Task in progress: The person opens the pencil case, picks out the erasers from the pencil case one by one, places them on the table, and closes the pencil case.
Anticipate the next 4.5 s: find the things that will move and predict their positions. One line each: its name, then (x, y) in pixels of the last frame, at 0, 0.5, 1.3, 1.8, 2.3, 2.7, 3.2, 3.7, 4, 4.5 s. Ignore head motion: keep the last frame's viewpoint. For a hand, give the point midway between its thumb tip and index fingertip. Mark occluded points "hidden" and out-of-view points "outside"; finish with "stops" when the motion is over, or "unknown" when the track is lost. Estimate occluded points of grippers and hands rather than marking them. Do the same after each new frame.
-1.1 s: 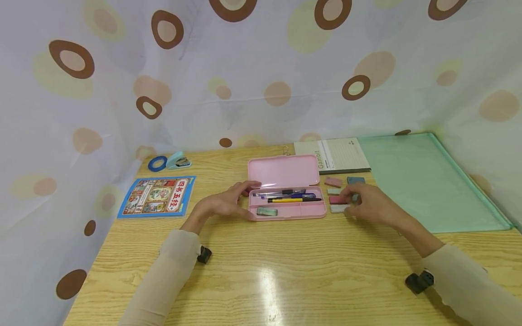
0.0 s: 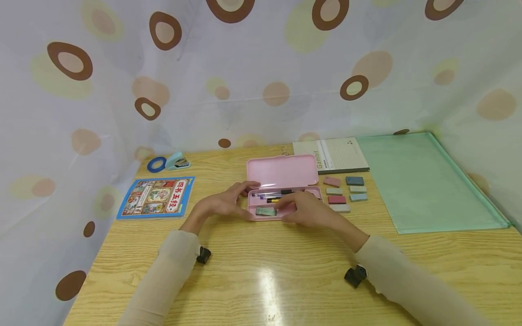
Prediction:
green eraser in a patterned sleeve: (266, 212) (265, 213) (275, 205) (325, 193) (361, 203) stops
right hand: (284, 212) (277, 210) (288, 202) (337, 192) (371, 198) (374, 202) (365, 191) (342, 172) (330, 164) (321, 155)

